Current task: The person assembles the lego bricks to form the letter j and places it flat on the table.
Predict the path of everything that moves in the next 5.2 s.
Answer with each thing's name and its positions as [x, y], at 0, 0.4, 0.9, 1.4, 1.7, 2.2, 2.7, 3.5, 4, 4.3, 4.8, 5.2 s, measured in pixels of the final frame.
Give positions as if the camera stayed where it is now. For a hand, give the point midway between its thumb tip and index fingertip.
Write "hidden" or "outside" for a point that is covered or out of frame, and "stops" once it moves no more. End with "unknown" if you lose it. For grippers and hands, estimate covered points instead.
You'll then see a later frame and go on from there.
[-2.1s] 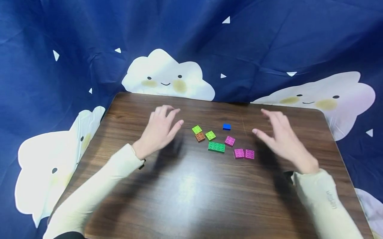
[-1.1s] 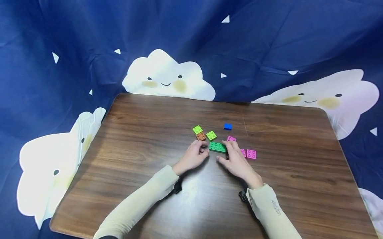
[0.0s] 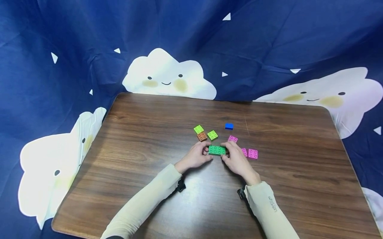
pink square lego brick: [244, 153] [244, 153] [244, 153] [244, 153] [244, 153] [244, 153] [242, 153] [243, 153] [246, 148] [246, 143] [236, 146] [230, 152]
right hand: [226, 150] [224, 154] [225, 155] [225, 154] [238, 144] [248, 151] [246, 152] [247, 153] [250, 148] [248, 143] [239, 145] [232, 152]

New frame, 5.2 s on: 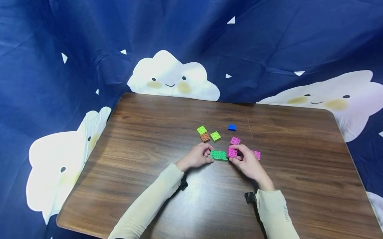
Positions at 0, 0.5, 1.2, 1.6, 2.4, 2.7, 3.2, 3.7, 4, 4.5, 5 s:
right hand: [234, 153] [230, 154] [230, 154] [231, 154] [229, 154] [230, 153] [241, 147] [249, 146] [250, 146] [244, 144] [242, 144]

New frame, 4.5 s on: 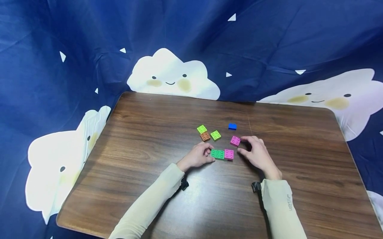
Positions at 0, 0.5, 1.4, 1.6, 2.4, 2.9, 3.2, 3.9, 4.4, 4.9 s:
orange-brown square lego brick: [205, 136] [205, 136] [206, 136] [206, 137] [206, 142] [206, 142] [208, 144] [212, 151] stops
left hand: [218, 155] [218, 154] [211, 138] [211, 139] [210, 142] [212, 142] [213, 144] [217, 151] stops
right hand: [245, 143] [243, 143] [234, 151] [232, 153] stops

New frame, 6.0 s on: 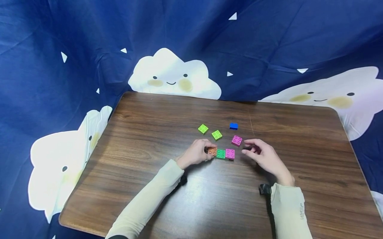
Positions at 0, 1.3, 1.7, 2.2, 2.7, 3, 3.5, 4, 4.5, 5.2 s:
pink square lego brick: hidden [257, 154] [258, 154] [259, 154] [261, 152] [260, 150] [259, 146] [250, 145] [239, 148] [232, 151]
right hand: [248, 147] [260, 155] [260, 155] [262, 155] [265, 152] [263, 150] [261, 146] [252, 146] [241, 147] [235, 150]

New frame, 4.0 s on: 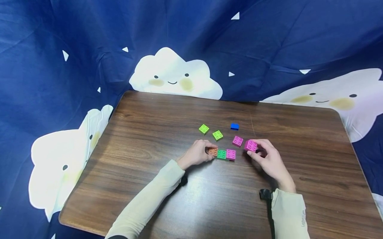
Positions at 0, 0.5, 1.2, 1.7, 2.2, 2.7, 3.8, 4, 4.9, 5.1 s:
pink square lego brick: [251, 146] [240, 148] [234, 151] stops
right hand: [253, 146] [242, 148] [236, 151] [235, 152] stops

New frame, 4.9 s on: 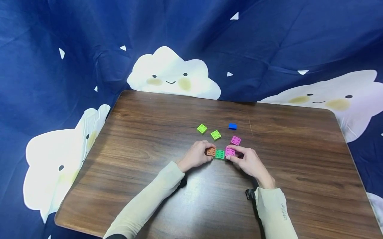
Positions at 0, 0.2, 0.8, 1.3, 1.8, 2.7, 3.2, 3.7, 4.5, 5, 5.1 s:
right hand: [232, 152] [232, 152] [233, 149] [247, 140] [243, 139] [241, 142] [244, 143] [246, 142] [244, 139] stops

